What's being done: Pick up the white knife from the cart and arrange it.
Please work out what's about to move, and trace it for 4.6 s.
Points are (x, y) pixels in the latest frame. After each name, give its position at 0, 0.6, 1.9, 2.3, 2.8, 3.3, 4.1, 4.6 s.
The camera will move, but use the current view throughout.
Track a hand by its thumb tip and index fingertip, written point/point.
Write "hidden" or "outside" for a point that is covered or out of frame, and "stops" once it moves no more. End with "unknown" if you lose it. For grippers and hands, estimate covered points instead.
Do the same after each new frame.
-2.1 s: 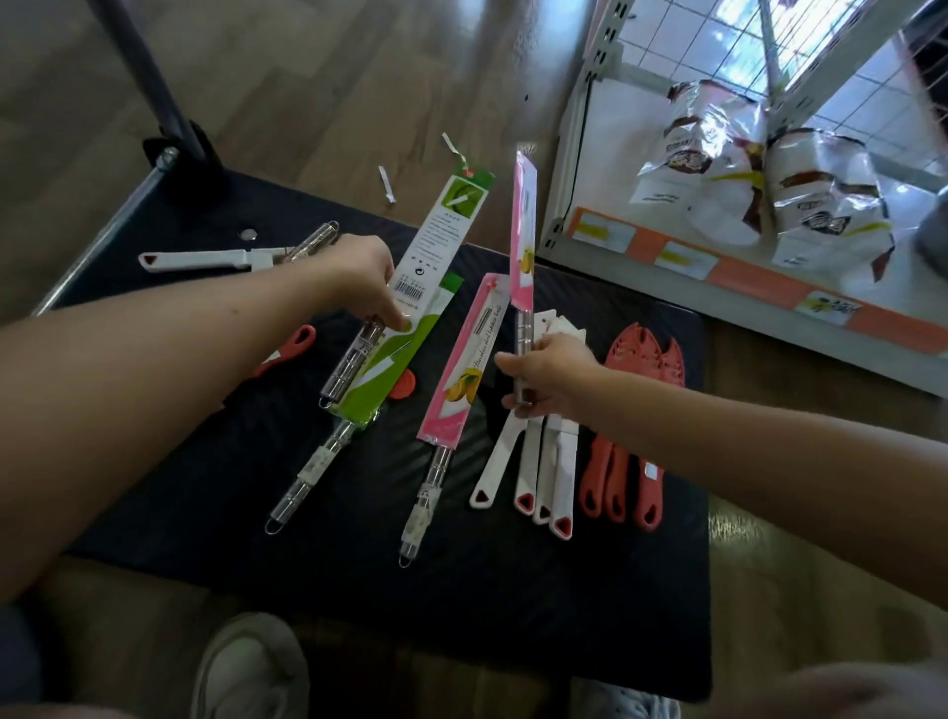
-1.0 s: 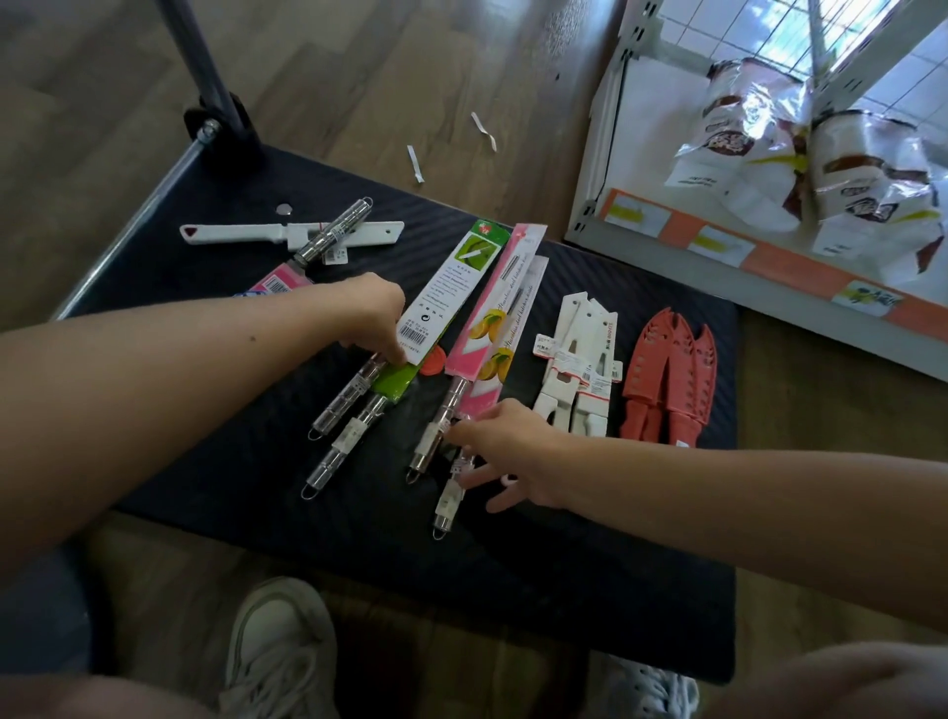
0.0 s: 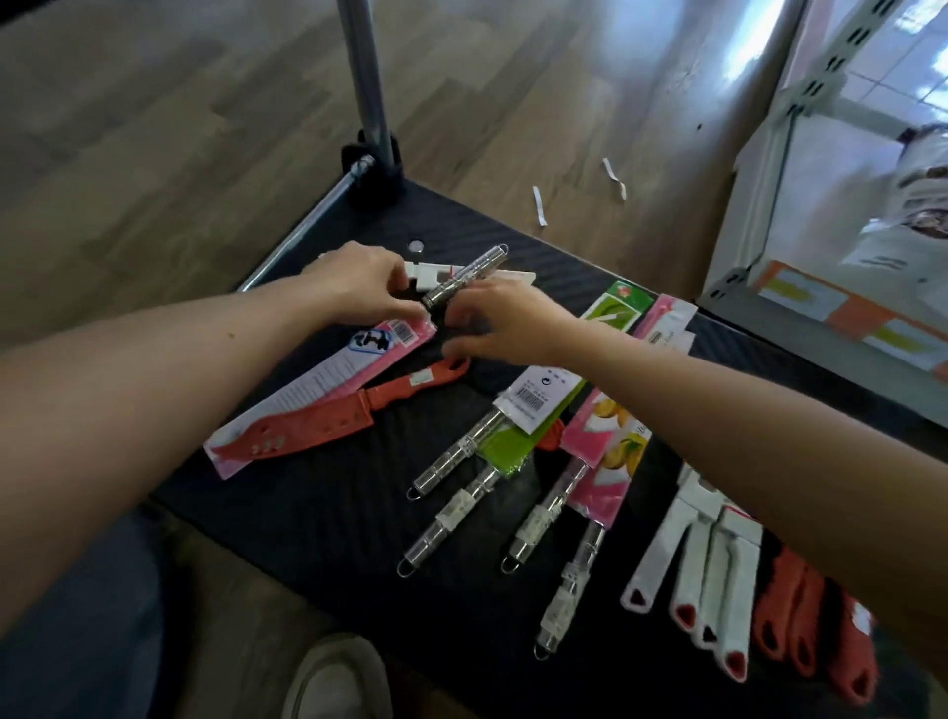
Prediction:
knife in pink and white package: (370, 351) (386, 349) (695, 342) (663, 399) (635, 419) (635, 415) (654, 408) (627, 427)
red sheathed knife: (348, 411) (395, 389) (804, 404) (870, 471) (840, 537) (836, 539) (821, 524) (797, 536)
left hand: (433, 318)/(404, 294) (460, 311)/(442, 294) (616, 406)/(696, 437) (558, 427)/(627, 478) (544, 432)/(599, 480) (549, 435)/(602, 475) (637, 484)/(647, 481) (650, 432)/(684, 407)
right hand: (444, 348)/(450, 325) (472, 369)/(471, 339) (805, 447)/(806, 465) (845, 504)/(844, 518) (825, 559)/(791, 578) (804, 560)/(792, 618) (802, 538)/(798, 569) (786, 478)/(777, 455)

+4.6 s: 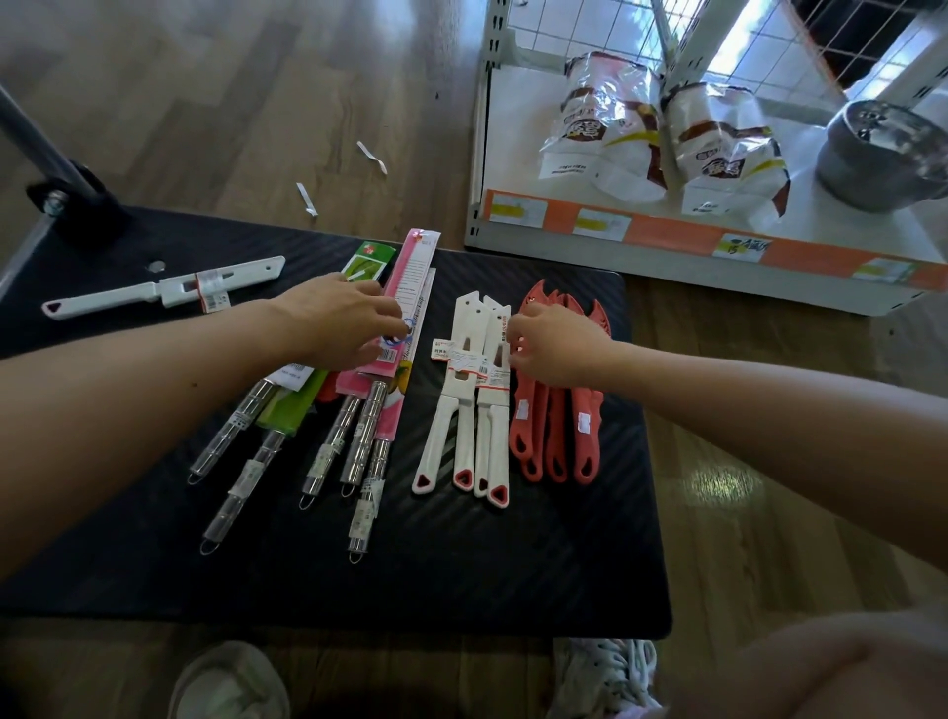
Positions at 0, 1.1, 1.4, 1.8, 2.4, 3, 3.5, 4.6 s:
white sheathed knife: (167, 291) (159, 291) (167, 292) (177, 294) (275, 280) (470, 344) stops
left hand: (395, 350)/(425, 323) (141, 307)/(130, 256) (152, 314)/(128, 262) (173, 325)/(147, 282) (283, 297)/(258, 300) (476, 364)/(463, 389) (485, 375)/(470, 366) (550, 367)/(527, 384)
right hand: (506, 346)/(507, 334) (264, 290)/(269, 269) (283, 287)/(285, 266) (288, 279)/(286, 260) (375, 275)/(373, 255) (554, 300)/(555, 283) (546, 325)/(547, 310) (584, 362)/(603, 386)

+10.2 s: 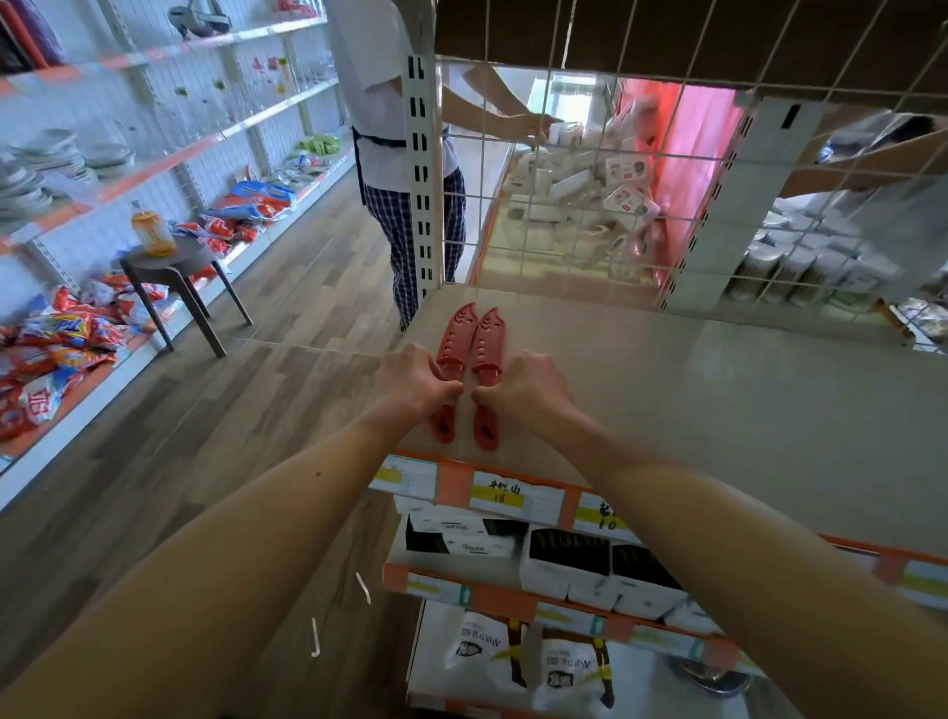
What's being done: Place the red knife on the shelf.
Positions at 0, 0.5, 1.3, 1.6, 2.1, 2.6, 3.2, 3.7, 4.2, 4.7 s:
red sheathed knife: (450, 371) (424, 362) (426, 361) (427, 364) (425, 363) (420, 371) stops
red sheathed knife: (486, 377) (458, 370) (455, 372) (454, 372) (454, 371) (453, 375) (453, 381) stops
left hand: (465, 382)/(450, 389) (435, 369)/(418, 370) (438, 369)/(420, 368) (435, 372)/(419, 370) (429, 376)/(406, 369) (431, 418)/(430, 407) (427, 428)/(430, 413) (424, 428)/(431, 413) (394, 451)/(402, 410) (316, 633)/(323, 590)
right hand: (470, 387)/(505, 399) (441, 379)/(472, 390) (437, 379)/(460, 393) (439, 379)/(465, 397) (462, 381)/(478, 385) (437, 422)/(433, 418) (428, 427)/(432, 432) (429, 431)/(436, 438) (440, 452)/(447, 429) (409, 662)/(430, 611)

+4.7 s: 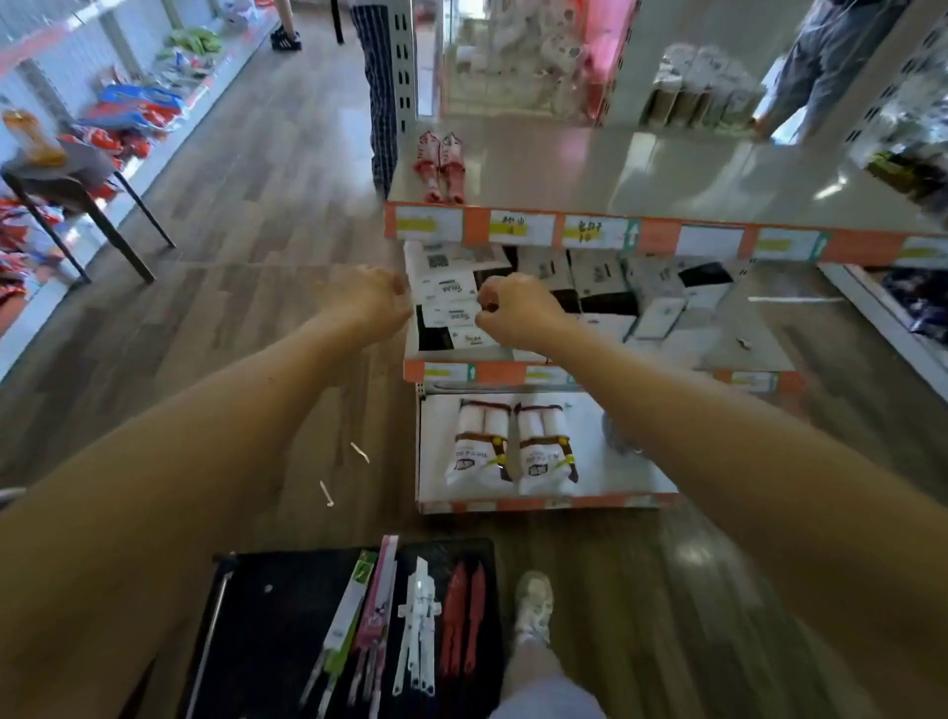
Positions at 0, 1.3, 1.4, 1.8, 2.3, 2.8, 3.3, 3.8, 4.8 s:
red sheathed knife: (452, 617) (452, 617) (452, 617) (452, 607) (448, 578) (448, 467) (442, 324) (475, 218) (471, 150)
red sheathed knife: (476, 617) (476, 617) (476, 617) (476, 606) (477, 581) (480, 469) (485, 344) (534, 220) (526, 157)
left hand: (412, 295)/(403, 286) (450, 606)/(445, 603) (453, 616)/(447, 612) (455, 621)/(445, 606) (446, 583)/(444, 573) (444, 484)/(446, 471) (439, 337)/(435, 318) (482, 220)/(473, 211) (480, 155)/(470, 146)
right hand: (476, 307)/(479, 293) (491, 625)/(497, 622) (486, 630)/(493, 629) (465, 630)/(476, 631) (468, 598)/(474, 602) (464, 497)/(474, 503) (469, 386)/(476, 397) (522, 244)/(537, 254) (522, 169)/(534, 179)

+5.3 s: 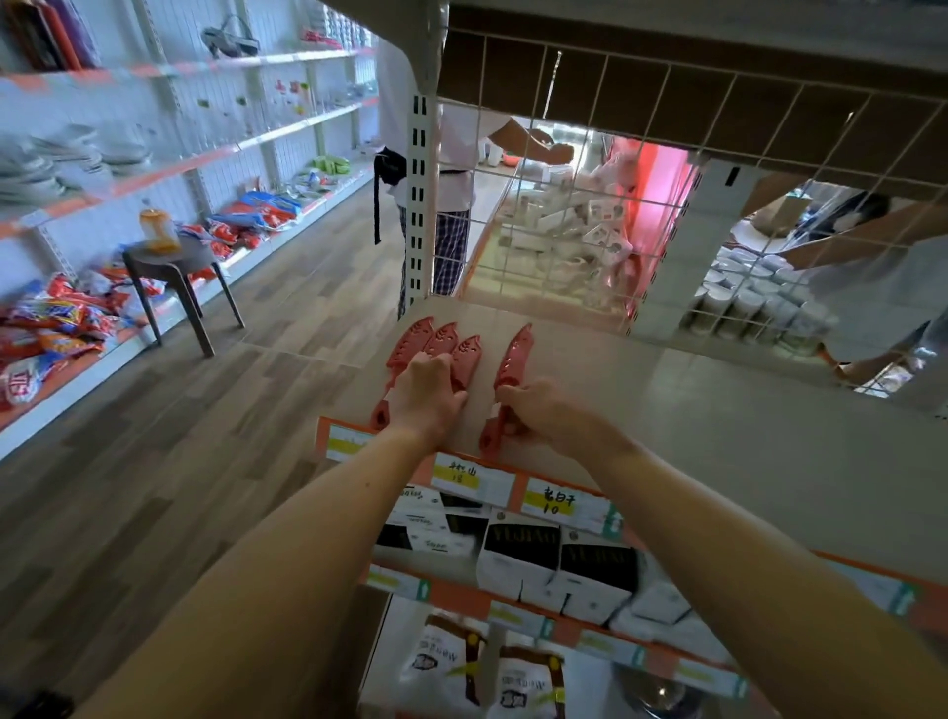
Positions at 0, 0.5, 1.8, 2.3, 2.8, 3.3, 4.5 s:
red sheathed knife: (505, 388) (496, 396) (481, 389) (483, 391) (483, 391) hidden hidden
left hand: (466, 388)/(450, 372) (469, 371)/(452, 363) (459, 377)/(446, 360) (365, 400)/(361, 377) (270, 678)/(288, 638) outside outside
right hand: (496, 391)/(499, 410) (483, 400)/(500, 417) (467, 392)/(489, 403) (437, 434)/(450, 441) outside/(379, 718) outside outside

